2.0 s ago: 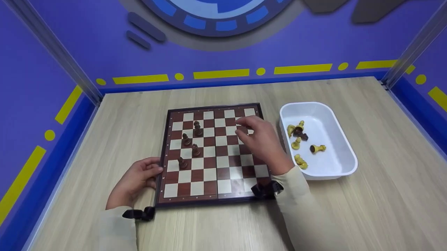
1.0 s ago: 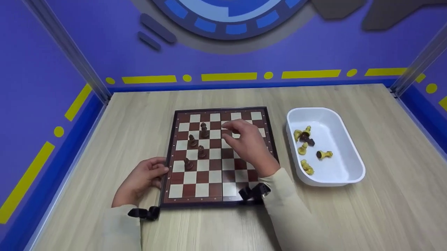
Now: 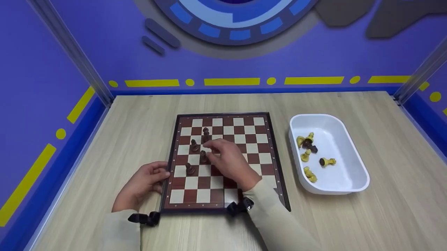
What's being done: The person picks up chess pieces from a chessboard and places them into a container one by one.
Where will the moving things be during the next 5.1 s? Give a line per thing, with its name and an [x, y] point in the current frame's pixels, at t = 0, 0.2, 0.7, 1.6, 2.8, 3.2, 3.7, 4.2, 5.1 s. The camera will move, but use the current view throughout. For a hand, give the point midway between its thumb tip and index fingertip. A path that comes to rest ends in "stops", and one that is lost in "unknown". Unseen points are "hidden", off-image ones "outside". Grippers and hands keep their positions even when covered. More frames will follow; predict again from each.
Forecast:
dark brown chess pawn: [203, 157] [203, 157] [204, 157] [203, 157] [209, 154] [216, 151] [228, 148] [239, 142] [263, 134]
right hand: [208, 151] [205, 154] [203, 155] [204, 153] [210, 151] [218, 148] [229, 145] [240, 139] [267, 130]

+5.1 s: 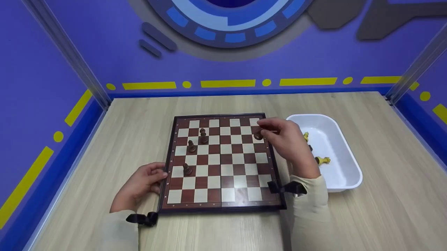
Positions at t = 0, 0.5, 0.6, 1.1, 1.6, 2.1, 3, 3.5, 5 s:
dark brown chess pawn: [258, 134] [269, 131] [271, 131] [279, 128] [287, 126] [293, 124] [306, 125] [302, 143] [302, 143]
right hand: [262, 130] [273, 126] [275, 125] [282, 124] [290, 122] [295, 122] [305, 123] [307, 123] [277, 123]

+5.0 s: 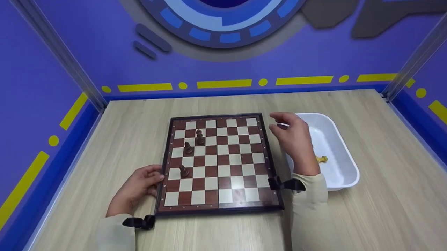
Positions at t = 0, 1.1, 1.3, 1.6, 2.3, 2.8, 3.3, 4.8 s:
right hand: [273, 123] [243, 132] [241, 133] [235, 136] [223, 145] [214, 151] [207, 155] [187, 171]

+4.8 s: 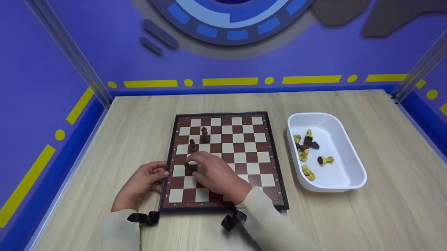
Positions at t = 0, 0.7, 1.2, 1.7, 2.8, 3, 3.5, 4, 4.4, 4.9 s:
dark brown chess pawn: [189, 169] [189, 170] [191, 169] [193, 167] [202, 158] [205, 155] [215, 148] [225, 145] [232, 142] [240, 138]
right hand: [192, 168] [191, 170] [193, 171] [194, 167] [200, 156] [203, 154] [214, 147] [225, 141] [232, 138] [241, 134]

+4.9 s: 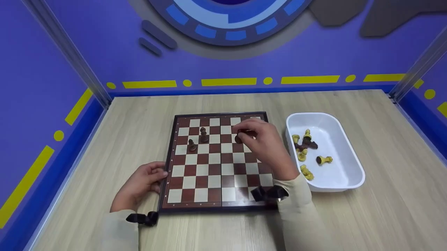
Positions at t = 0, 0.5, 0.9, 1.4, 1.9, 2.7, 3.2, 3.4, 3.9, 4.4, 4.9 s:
dark brown chess pawn: [239, 138] [247, 135] [252, 132] [259, 130] [266, 128] [276, 127] [283, 125] [285, 125] [292, 123] [297, 122] [301, 124]
right hand: [240, 134] [248, 130] [254, 128] [262, 125] [268, 123] [279, 120] [287, 118] [289, 118] [297, 116] [302, 117] [305, 118]

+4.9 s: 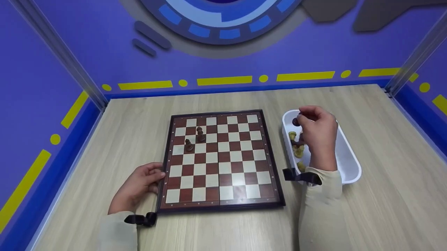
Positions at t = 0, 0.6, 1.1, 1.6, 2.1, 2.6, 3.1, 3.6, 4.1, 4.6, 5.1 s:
dark brown chess pawn: [297, 121] [293, 131] stops
right hand: [301, 115] [304, 114] [299, 114] [281, 114] [249, 114] [224, 118] [209, 127] [202, 132] [202, 132] [204, 130] [207, 130]

